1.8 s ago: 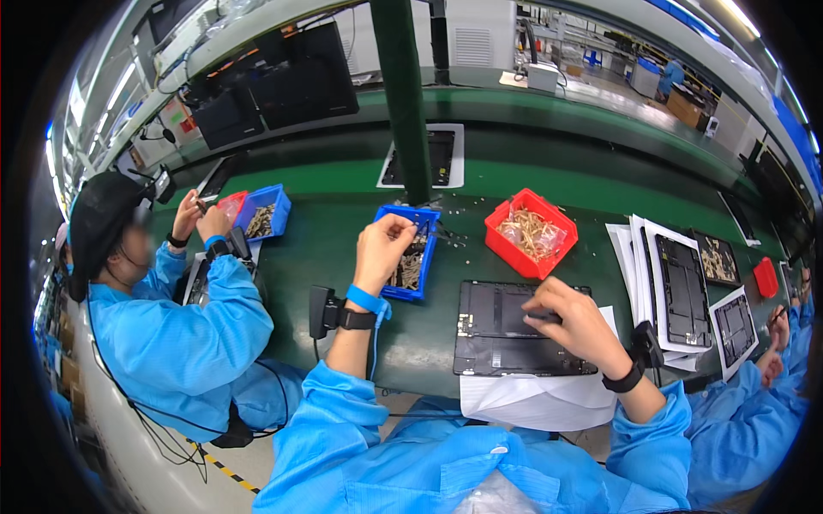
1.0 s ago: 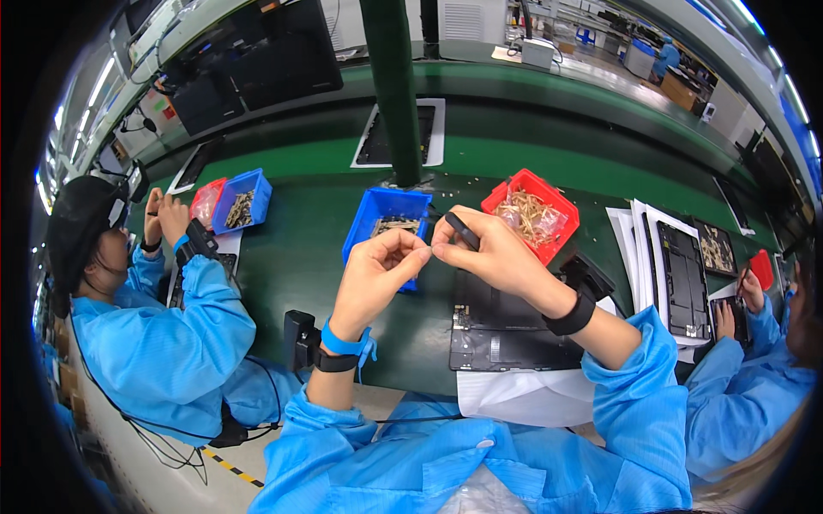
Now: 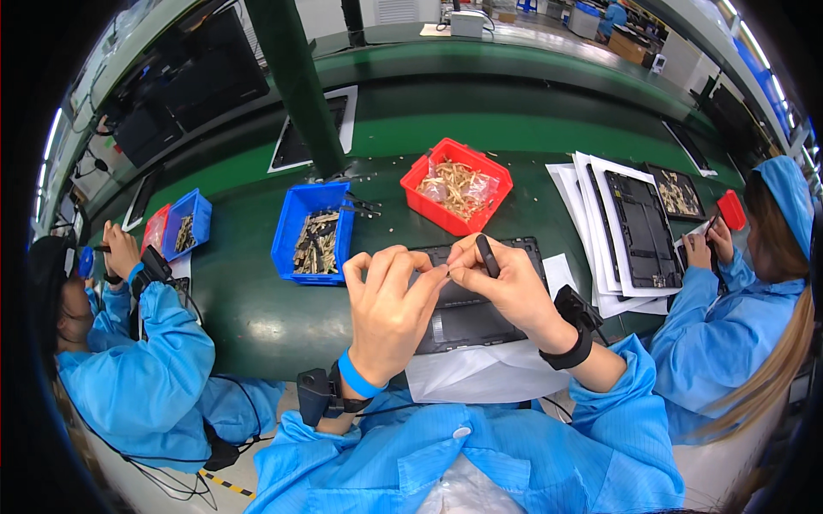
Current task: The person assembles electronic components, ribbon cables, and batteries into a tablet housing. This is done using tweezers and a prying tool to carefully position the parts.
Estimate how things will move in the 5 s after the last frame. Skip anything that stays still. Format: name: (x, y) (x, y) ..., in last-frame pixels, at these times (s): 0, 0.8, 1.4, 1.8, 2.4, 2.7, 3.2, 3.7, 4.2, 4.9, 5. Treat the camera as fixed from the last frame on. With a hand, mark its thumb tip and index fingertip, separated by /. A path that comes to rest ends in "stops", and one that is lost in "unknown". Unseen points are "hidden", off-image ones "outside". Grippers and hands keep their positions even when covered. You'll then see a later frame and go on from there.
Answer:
black tweezers: (487, 256) (497, 313) (484, 331) (500, 308) (502, 304) (505, 291) (490, 252) (492, 254) (502, 256) (492, 263) (490, 261)
thin flex cable strip: (447, 269) (464, 265) (469, 259) (470, 263) (476, 267) (468, 259) (445, 246) (455, 252) (460, 253) (459, 261) (457, 261)
left hand: (435, 285)/(438, 271) (443, 276)/(455, 269) (459, 280)/(458, 275) (461, 284)/(459, 277) (464, 285)/(461, 281) (459, 278)/(457, 276) (441, 258)/(441, 261) (449, 265)/(444, 269) (455, 263)/(450, 275) stops
right hand: (454, 273)/(452, 276) (481, 291)/(484, 277) (486, 296)/(480, 284) (489, 289)/(488, 272) (494, 288)/(486, 281) (494, 281)/(494, 271) (464, 257)/(455, 242) (467, 270)/(464, 252) (464, 272)/(467, 255) (477, 273)/(471, 255) (477, 269)/(470, 253)

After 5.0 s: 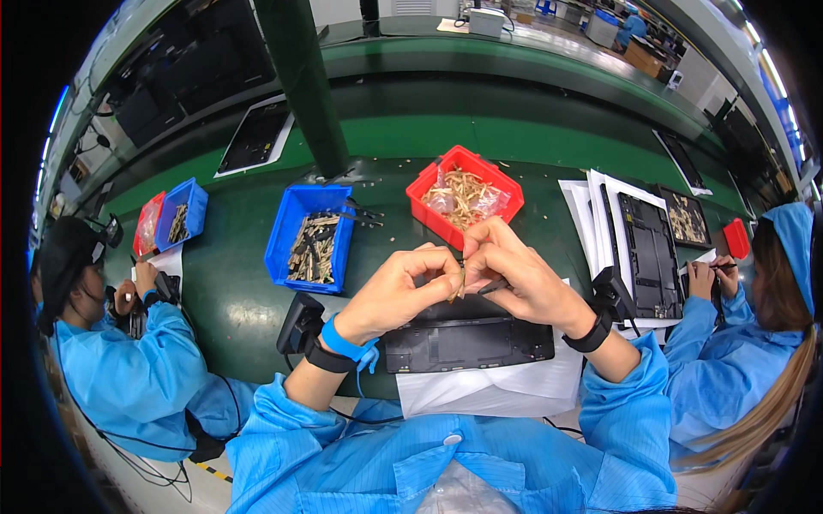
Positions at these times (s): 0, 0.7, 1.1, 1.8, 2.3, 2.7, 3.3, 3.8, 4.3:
black tweezers: (495, 284) (478, 268) (468, 323) (469, 334) (486, 293) (479, 301) (502, 283) (497, 299) (493, 303)
thin flex cable strip: (460, 281) (437, 255) (442, 274) (446, 272) (449, 271) (448, 279) (451, 317) (454, 342) (460, 344)
left hand: (455, 285)/(453, 295) (439, 275)/(437, 272) (441, 300)/(444, 273) (437, 294)/(440, 283) (432, 281)/(432, 274) (433, 286)/(430, 282) (432, 306)/(431, 304) (447, 317)/(448, 319) (450, 320)/(450, 322)
right hand: (480, 290)/(475, 275) (449, 268)/(443, 242) (459, 287)/(452, 264) (463, 303)/(463, 292) (455, 283)/(465, 275) (453, 291)/(463, 282) (459, 298)/(458, 278) (457, 327)/(454, 311) (459, 327)/(459, 308)

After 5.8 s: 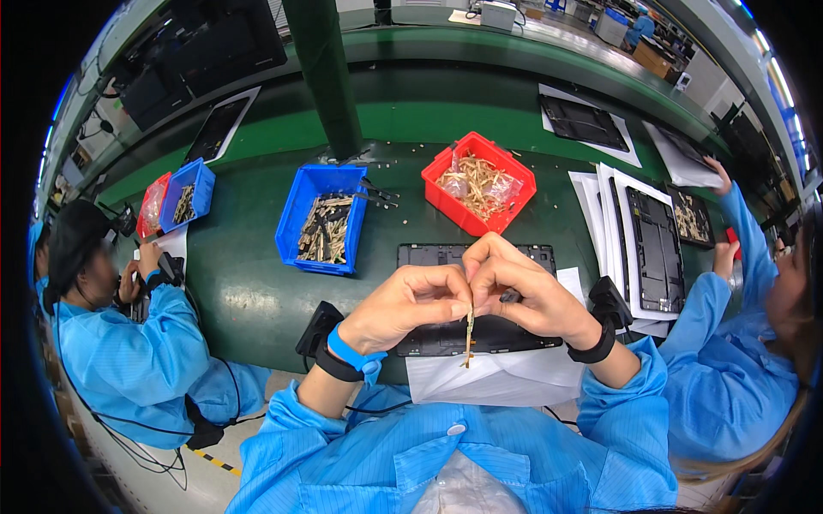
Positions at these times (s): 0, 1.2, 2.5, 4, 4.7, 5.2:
black tweezers: (509, 296) (509, 164) (489, 330) (500, 261) (487, 267) (486, 269)
thin flex cable strip: (469, 334) (453, 277) (458, 285) (449, 268) stops
left hand: (463, 308)/(465, 312) (434, 266)/(434, 267) (440, 285)/(441, 282) (434, 313)/(431, 280) (432, 309)/(430, 278) (433, 307)/(442, 276)
right hand: (474, 318)/(477, 303) (506, 169)/(510, 160) (484, 328)/(476, 326) (481, 265)/(479, 255) (469, 275)/(469, 262) (467, 274)/(470, 262)

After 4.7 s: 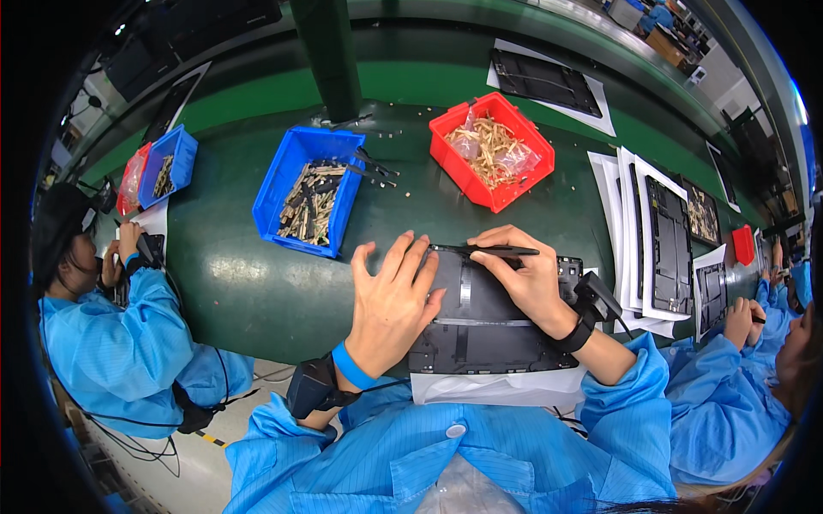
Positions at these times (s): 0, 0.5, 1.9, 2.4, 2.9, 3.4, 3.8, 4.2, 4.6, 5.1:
black tweezers: (496, 251) (496, 253) (513, 260) (515, 243) (512, 259) (512, 258) (513, 252) (520, 249) (535, 253) (530, 252)
thin flex cable strip: (450, 249) (452, 249) (464, 246) (464, 246) (465, 246) (465, 246) (467, 246) (467, 245) (474, 248) (476, 248)
left hand: (433, 292)/(433, 258) (434, 291)/(446, 257) (434, 283)/(454, 253) (434, 283)/(455, 253) (433, 284)/(457, 253) (436, 284)/(460, 252) (437, 284)/(464, 254) (436, 285)/(466, 255) stops
right hand: (476, 257)/(477, 243) (474, 257)/(479, 243) (489, 262)/(495, 248) (492, 248)/(494, 240) (489, 260)/(496, 250) (489, 260)/(496, 250) (491, 256)/(497, 247) (497, 255)/(502, 243) (510, 258)/(514, 246) (507, 254)/(510, 246)

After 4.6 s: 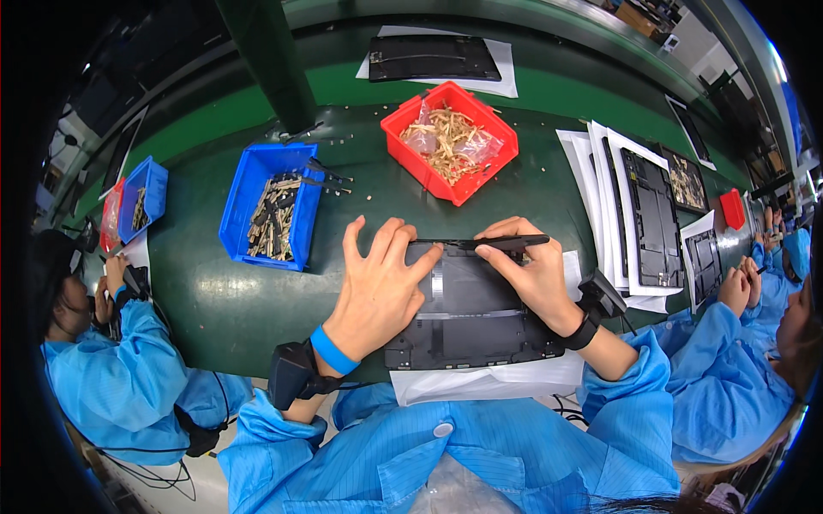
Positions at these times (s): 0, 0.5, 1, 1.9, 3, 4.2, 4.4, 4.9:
black tweezers: (507, 242) (501, 241) (495, 248) (494, 246) (478, 279) (499, 279) stops
thin flex cable strip: (442, 243) (444, 243) (446, 243) (445, 241) (451, 260) (445, 255) stops
tan backing strip: hidden hidden hidden hidden hidden (411, 261) (387, 236) hidden
left hand: (408, 284)/(436, 250) (411, 285)/(441, 250) (413, 282)/(440, 250) (431, 278)/(447, 246) (448, 259)/(458, 250) (395, 259)/(392, 258) (388, 213)/(390, 209) (442, 246)/(444, 242)
right hand: (480, 249)/(484, 237) (477, 246)/(480, 237) (472, 251)/(477, 240) (473, 251)/(478, 239) (481, 302)/(482, 294) (478, 278)/(485, 269) stops

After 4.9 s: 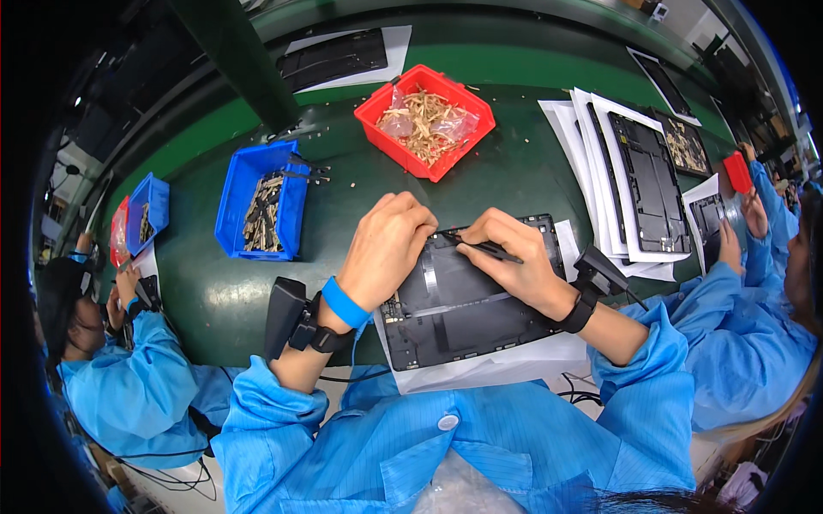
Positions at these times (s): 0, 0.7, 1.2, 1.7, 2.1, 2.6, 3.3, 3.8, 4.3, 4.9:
black tweezers: (486, 248) (485, 248) (499, 246) (486, 265) (467, 277) (536, 244) (489, 261) (488, 261) (480, 249) (490, 245)
left hand: (428, 226)/(430, 221) (430, 233)/(430, 227) (436, 233)/(432, 228) (403, 254)/(408, 242) (418, 272)/(429, 242) (414, 274)/(427, 240) (416, 273)/(428, 240) (414, 271)/(429, 241) (412, 271)/(424, 237) (403, 261)/(404, 239)
right hand: (464, 250)/(470, 240) (463, 249)/(471, 239) (475, 248)/(484, 234) (481, 263)/(473, 240) (478, 267)/(446, 238) (481, 240)/(492, 232) (466, 258)/(463, 247) (463, 257)/(463, 249) (461, 251)/(464, 240) (461, 246)/(468, 231)

